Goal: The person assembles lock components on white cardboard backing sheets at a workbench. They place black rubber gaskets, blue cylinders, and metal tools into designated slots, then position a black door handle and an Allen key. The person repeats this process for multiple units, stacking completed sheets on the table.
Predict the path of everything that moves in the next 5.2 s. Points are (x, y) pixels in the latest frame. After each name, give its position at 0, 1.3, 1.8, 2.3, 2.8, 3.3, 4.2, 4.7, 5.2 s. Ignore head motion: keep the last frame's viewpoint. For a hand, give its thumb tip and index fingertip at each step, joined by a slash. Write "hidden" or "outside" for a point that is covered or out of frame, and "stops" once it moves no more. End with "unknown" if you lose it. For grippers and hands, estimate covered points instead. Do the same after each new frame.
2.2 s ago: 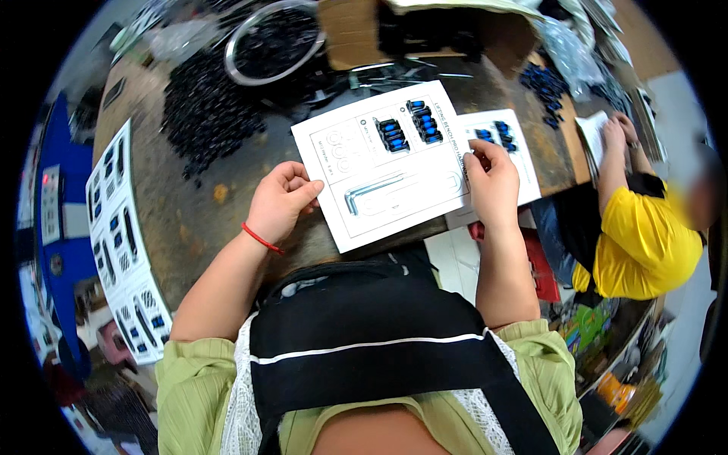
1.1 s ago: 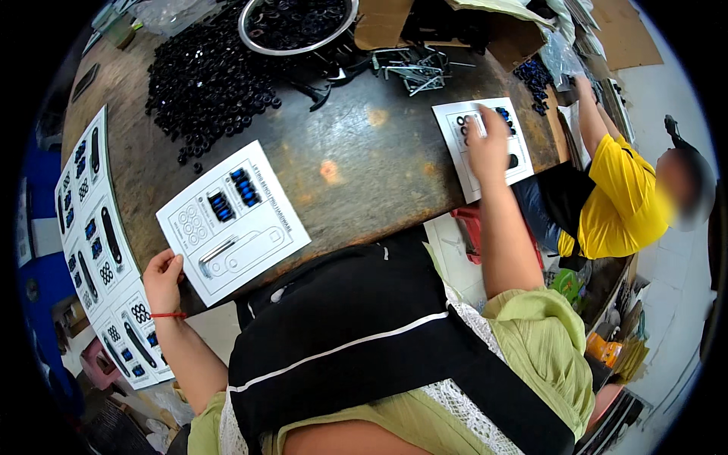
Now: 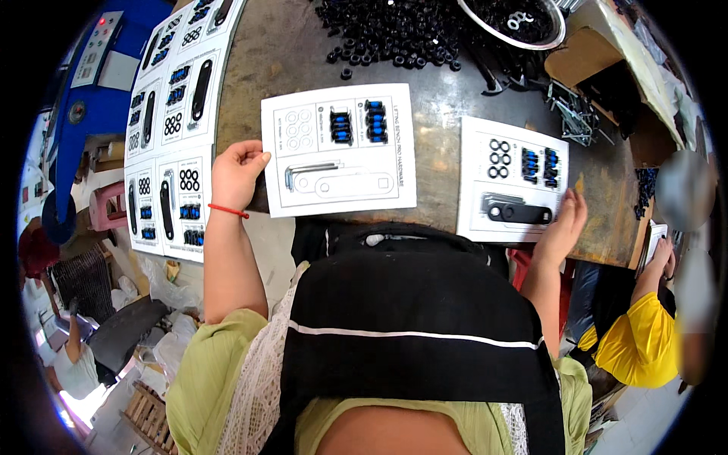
white hardware backing card: (339, 149) (339, 167) stops
white hardware backing card: (514, 182) (473, 171) stops
bunch of black washers: hidden hidden hidden hidden (308, 106) (289, 132) (286, 144) (287, 143) (281, 144)
left hand: (264, 157)/(260, 148) (257, 194)/(258, 197) (265, 191)/(268, 192) (267, 183)/(267, 183) (248, 145)/(245, 138) (263, 141)/(259, 134) (278, 149)/(276, 140) (276, 144)/(277, 139) (258, 141)/(256, 136)
right hand: (571, 201)/(575, 190) (527, 52)/(528, 54) (519, 49)/(537, 52) (543, 55)/(554, 59) (313, 110)/(318, 97) (296, 116)/(303, 113) (303, 144)/(301, 136) (295, 144)/(303, 139) (337, 98)/(333, 89)

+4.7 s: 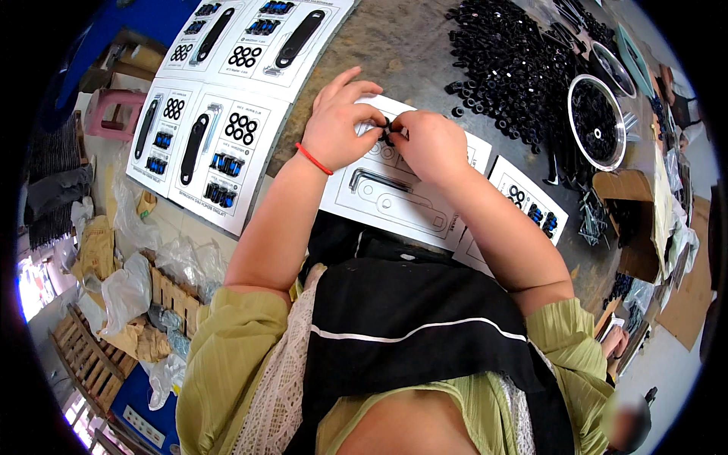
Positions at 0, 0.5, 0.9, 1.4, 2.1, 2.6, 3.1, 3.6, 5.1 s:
black washer: hidden hidden hidden hidden (596, 133) (388, 155) (390, 152) stops
left hand: (374, 128)/(378, 124) (358, 115)/(361, 109) (359, 112)/(360, 105) (360, 102)/(361, 97) (348, 145)/(347, 135) (364, 146)/(356, 135) (366, 141)/(359, 132) (362, 118)/(360, 108) (435, 148)/(447, 134)
right hand: (394, 138)/(400, 137) (450, 118)/(446, 107) (393, 151)/(392, 145) (548, 91)/(549, 86) (598, 129)/(604, 134) (398, 159)/(399, 158) (395, 184)/(395, 162) (570, 179)/(578, 173) (620, 241)/(617, 234)

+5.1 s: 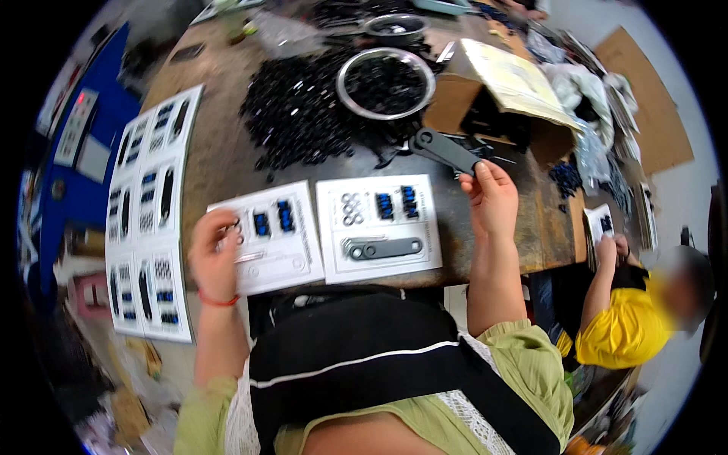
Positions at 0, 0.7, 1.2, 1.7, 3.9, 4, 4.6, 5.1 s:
flat black metal handle: (447, 152) (295, 254) (281, 274) (278, 270) (244, 267) stops
left hand: (234, 234)/(232, 221) (271, 271)/(283, 253) (249, 310)/(242, 306) (246, 294)/(236, 289) (299, 232)/(298, 223) (310, 216)/(310, 211) (316, 212)/(318, 208) (324, 242)/(324, 233)
right hand: (480, 164)/(474, 161) (308, 290)/(302, 260) (291, 291)/(287, 273) (291, 285)/(286, 269) (398, 228)/(400, 212) (377, 216)/(377, 206) (334, 212)/(335, 208) (341, 231)/(345, 225)

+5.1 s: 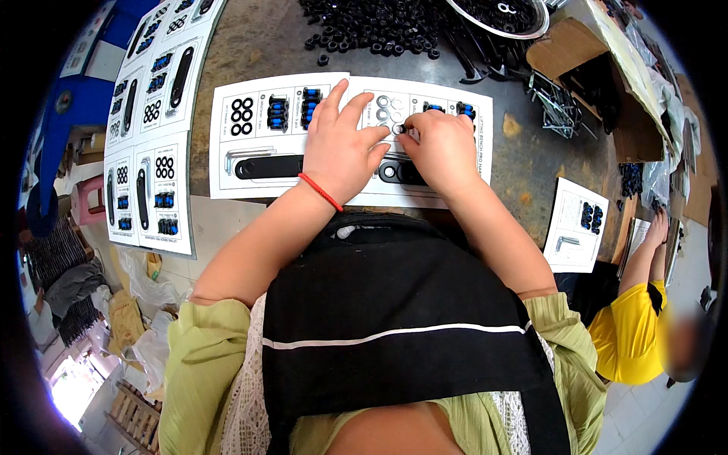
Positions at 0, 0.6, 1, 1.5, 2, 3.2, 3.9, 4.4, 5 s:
white hardware backing card: (577, 225) (577, 225) (563, 210) (545, 191) (541, 184) stops
flat black metal handle: hidden hidden hidden hidden hidden (520, 105) (527, 136) (564, 203) (549, 207)
left hand: (383, 146)/(385, 135) (449, 163)/(461, 134) (521, 258)/(557, 232) (504, 237)/(531, 198) (500, 223)/(526, 185) (526, 108)/(526, 100) (532, 141)/(535, 128) (552, 175)/(547, 128) (536, 167)/(536, 121)
right hand: (405, 138)/(411, 131) (555, 160)/(567, 151) (601, 243)/(596, 243) (588, 232)/(583, 233) (594, 176)/(598, 171) (587, 82)/(582, 84) (504, 180)/(523, 152) (558, 222)/(568, 202) (553, 224)/(556, 204)

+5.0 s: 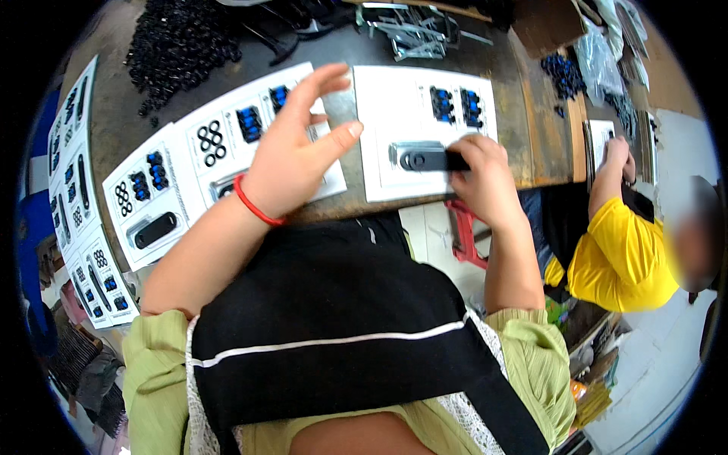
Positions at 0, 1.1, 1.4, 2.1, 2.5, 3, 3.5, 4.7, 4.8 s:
flat black metal handle: (438, 160) (446, 139) stops
bunch of black washers: hidden hidden hidden (409, 80) (416, 91) (416, 92) (414, 95) (408, 90) (408, 90)
left hand: (355, 130)/(343, 70) outside outside (385, 85)/(375, 83) (380, 74)/(366, 75) (377, 60)/(359, 60) (381, 96)/(372, 80) outside outside
right hand: (461, 177)/(455, 151) (497, 163)/(499, 151) (500, 148)/(502, 136) (418, 81)/(415, 77) (421, 105)/(418, 100) (422, 90)/(422, 88) (423, 96)/(420, 87) (443, 119)/(444, 107) (447, 117)/(450, 107)

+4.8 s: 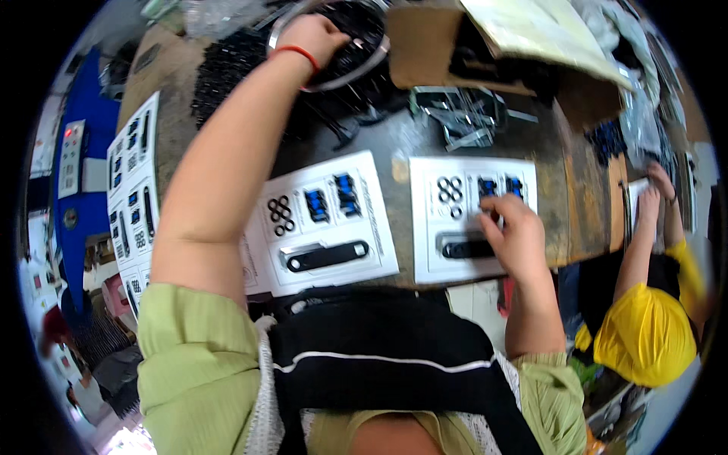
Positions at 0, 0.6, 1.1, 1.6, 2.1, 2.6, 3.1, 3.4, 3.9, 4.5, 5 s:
white hardware backing card: (472, 218) (472, 218) (472, 218) (472, 219) (484, 227) (479, 238) (459, 253) (404, 295) (298, 249) (242, 249) (227, 275)
flat black metal handle: (473, 249) (473, 249) (473, 249) (473, 249) (479, 264) (464, 257) (436, 265) (362, 302) (253, 255) (187, 256) (176, 285)
bunch of black washers: (450, 191) (450, 191) (450, 191) (450, 191) (474, 194) (498, 206) (486, 230) (416, 288) (297, 233) (254, 235) (258, 261)
black washer: hidden hidden (446, 203) (446, 208) (461, 205) (483, 202) (475, 214) (416, 272) (298, 221) (252, 216) hidden
left hand: (347, 39)/(334, 37) (430, 203)/(421, 199) (441, 209)/(430, 201) (422, 271)/(398, 251) (428, 265)/(408, 250) (465, 313)/(459, 310) (438, 304)/(446, 299) (381, 344)/(394, 341) (284, 297)/(300, 292) (216, 279)/(230, 272) (192, 277)/(201, 278)
right hand: (482, 216)/(485, 207) (458, 213)/(466, 207) (461, 213)/(467, 207) (528, 174)/(526, 157) (544, 206)/(548, 192) (540, 262)/(546, 258) (539, 254)/(541, 244) (463, 253)/(467, 230) (343, 183)/(348, 173) (313, 170)/(319, 163) (286, 215)/(292, 208)

